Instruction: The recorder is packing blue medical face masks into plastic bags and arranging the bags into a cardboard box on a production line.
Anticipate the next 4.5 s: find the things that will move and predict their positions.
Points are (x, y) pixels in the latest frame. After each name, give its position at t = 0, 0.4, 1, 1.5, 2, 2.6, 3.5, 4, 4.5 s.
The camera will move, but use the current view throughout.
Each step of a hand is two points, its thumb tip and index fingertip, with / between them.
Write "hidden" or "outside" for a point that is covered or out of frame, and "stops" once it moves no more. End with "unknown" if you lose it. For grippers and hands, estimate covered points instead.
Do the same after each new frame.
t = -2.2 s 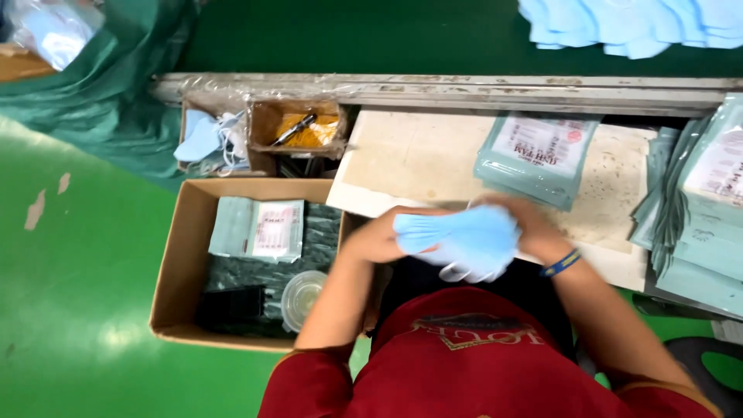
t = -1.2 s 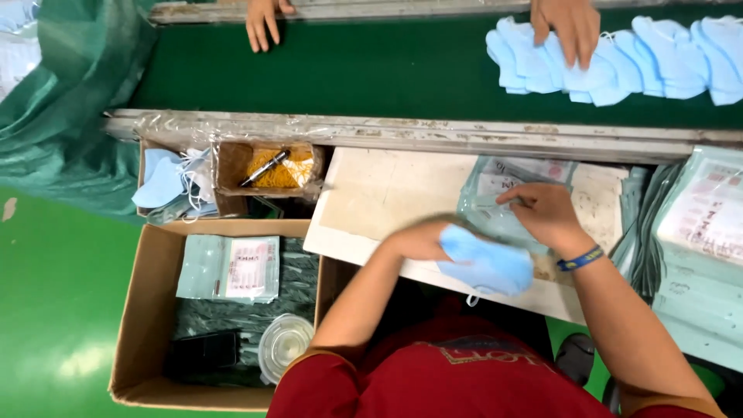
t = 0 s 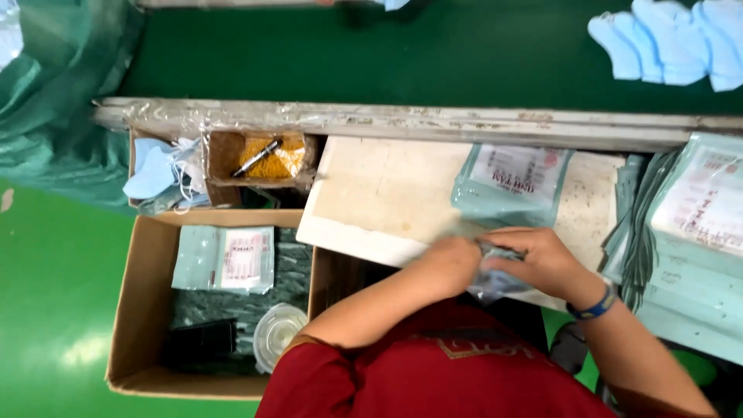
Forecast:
stack of blue face masks: (495, 276) (492, 273) (503, 273) (499, 265) (495, 261) (441, 238) hidden hidden hidden
printed teal plastic bag: (497, 267) (492, 262) (502, 263) (503, 258) (497, 253) (440, 234) hidden hidden hidden
stack of blue face masks: hidden hidden hidden hidden hidden hidden (563, 29) (530, 47) (518, 28)
left hand: (478, 275)/(482, 265) (477, 244)/(473, 221) (487, 255)/(481, 241) (469, 242)/(458, 240) (485, 246)/(479, 230) (395, 198)/(404, 192) (392, 211)/(382, 199) (419, 175)/(414, 153) (525, 34)/(484, 21)
right hand: (489, 276)/(480, 242) (500, 247)/(502, 246) (519, 253)/(512, 240) (538, 241)/(529, 224) (521, 235)/(517, 225) (588, 176)/(567, 176) (546, 102)/(561, 80) (530, 68)/(547, 59) (519, 57)/(524, 54)

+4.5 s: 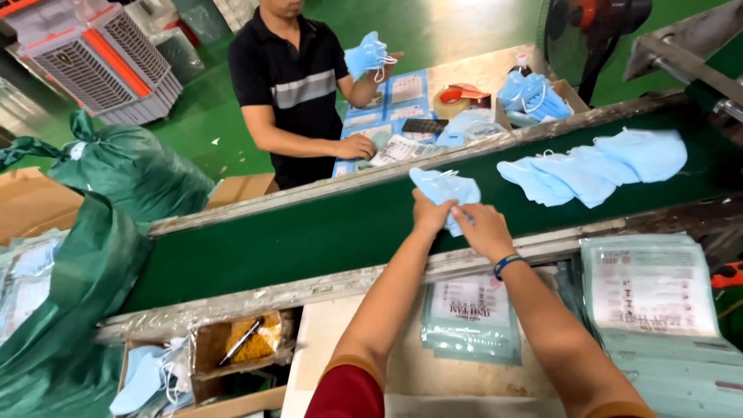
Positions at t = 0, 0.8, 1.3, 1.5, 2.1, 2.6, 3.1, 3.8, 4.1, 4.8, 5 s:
stack of blue face masks: (447, 195) (411, 349) (414, 370) (423, 381) (429, 408) (425, 388) (429, 380) outside (471, 408) (483, 410) (457, 385)
left hand: (455, 196)/(425, 191) (410, 380)/(394, 336) (419, 391)/(398, 345) (416, 384)/(406, 357) (425, 388)/(418, 359) (425, 383)/(417, 349) (429, 383)/(423, 358) (386, 409)/(394, 383) (471, 415)/(478, 362) (492, 410)/(497, 374) (451, 389)/(457, 364)
right hand: (454, 214)/(460, 209) (434, 382)/(431, 350) (435, 392)/(426, 342) (444, 385)/(443, 352) (449, 411)/(432, 360) (445, 399)/(429, 351) (441, 382)/(432, 364) (486, 343)/(480, 331) (489, 349)/(491, 346) (470, 334)/(458, 318) (470, 323)/(463, 326)

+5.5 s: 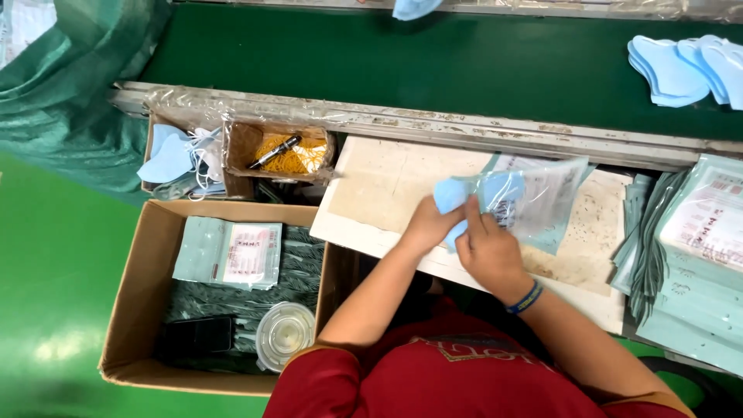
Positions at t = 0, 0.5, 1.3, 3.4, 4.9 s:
stack of blue face masks: (476, 200) (497, 293) (493, 281) (245, 12) hidden
printed teal plastic bag: (528, 197) (497, 284) (495, 271) (223, 22) hidden
left hand: (465, 209)/(468, 206) (476, 291)/(472, 283) (479, 260)/(474, 255) (223, 105)/(234, 114) (536, 52)/(515, 17)
right hand: (468, 230)/(477, 195) (482, 276)/(475, 241) (500, 260)/(494, 249) unknown

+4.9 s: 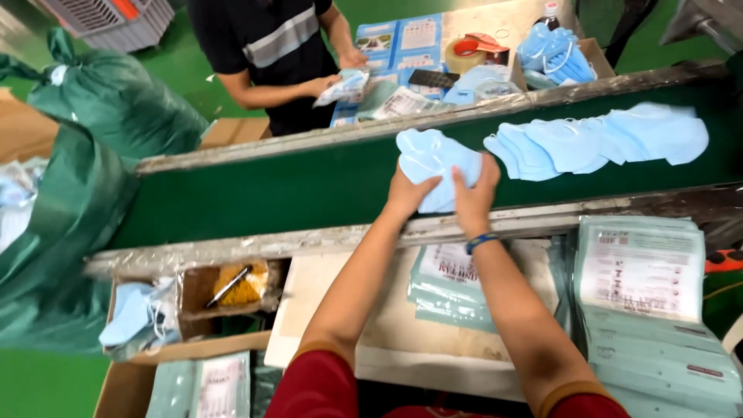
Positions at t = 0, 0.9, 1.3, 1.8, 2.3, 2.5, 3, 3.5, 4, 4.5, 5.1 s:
stack of blue face masks: (438, 166) (398, 337) (424, 347) (425, 349) (412, 330) (377, 390) (453, 391) (445, 366) (419, 320) (434, 334) (448, 397)
printed teal plastic bag: (453, 279) (453, 279) (453, 279) (453, 279) (453, 279) (453, 279) (472, 284) (462, 293) (456, 323) (433, 339) (437, 381)
left hand: (438, 181)/(416, 158) (405, 366)/(388, 318) (408, 365)/(393, 323) (403, 348)/(399, 320) (393, 365)/(394, 333) (359, 373)/(368, 348) (450, 388)/(459, 360) (428, 367)/(435, 349) (412, 325)/(414, 317) (432, 347)/(445, 345) (422, 376)/(416, 357)
right hand: (449, 175)/(464, 162) (408, 363)/(402, 317) (427, 334)/(424, 318) (425, 339)/(425, 322) (414, 360)/(413, 330) (464, 326)/(460, 312) (467, 329)/(466, 319) (454, 309)/(445, 306) (412, 339)/(408, 305) (431, 366)/(418, 339) (452, 368)/(445, 360)

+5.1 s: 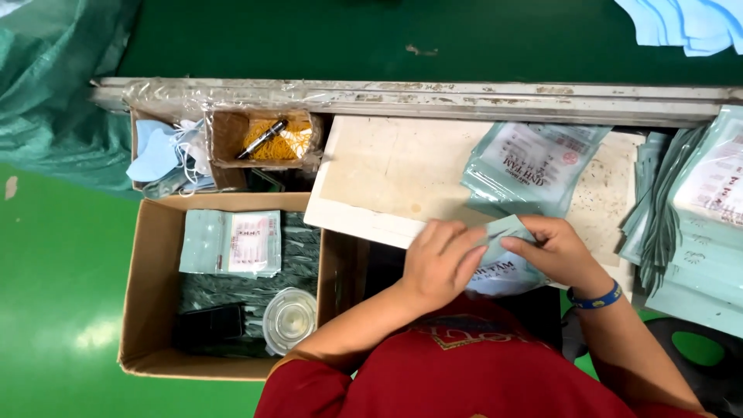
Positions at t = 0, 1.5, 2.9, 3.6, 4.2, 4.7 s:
left hand: (486, 251)/(482, 232) (494, 255)/(485, 251) (397, 196)/(389, 174) (391, 202)/(387, 192) (411, 163)/(405, 146) outside
right hand: (505, 248)/(497, 241) (514, 260)/(510, 242) (555, 173)/(552, 161) (541, 115)/(558, 82) (515, 44)/(541, 18) (504, 20)/(522, 8)

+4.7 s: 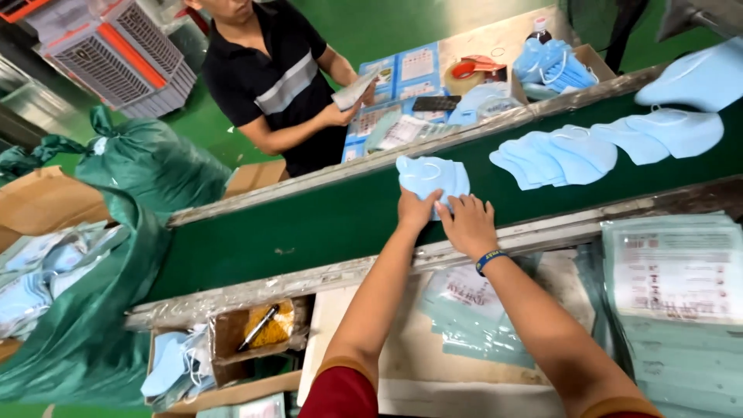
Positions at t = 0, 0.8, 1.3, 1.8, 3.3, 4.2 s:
stack of blue face masks: (433, 182) (358, 370) (377, 371) (351, 414) (318, 407) (394, 417)
printed teal plastic bag: (474, 305) (474, 305) (474, 305) (474, 305) (500, 332) (471, 406)
left hand: (440, 191)/(412, 185) (429, 381)/(405, 324) (422, 378)/(415, 347) (409, 408)/(414, 379) (428, 368)/(431, 350) outside
right hand: (439, 208)/(452, 196) (438, 368)/(420, 326) (457, 385)/(445, 357) (465, 374)/(452, 359) (467, 349)/(458, 339) (470, 416)/(459, 384)

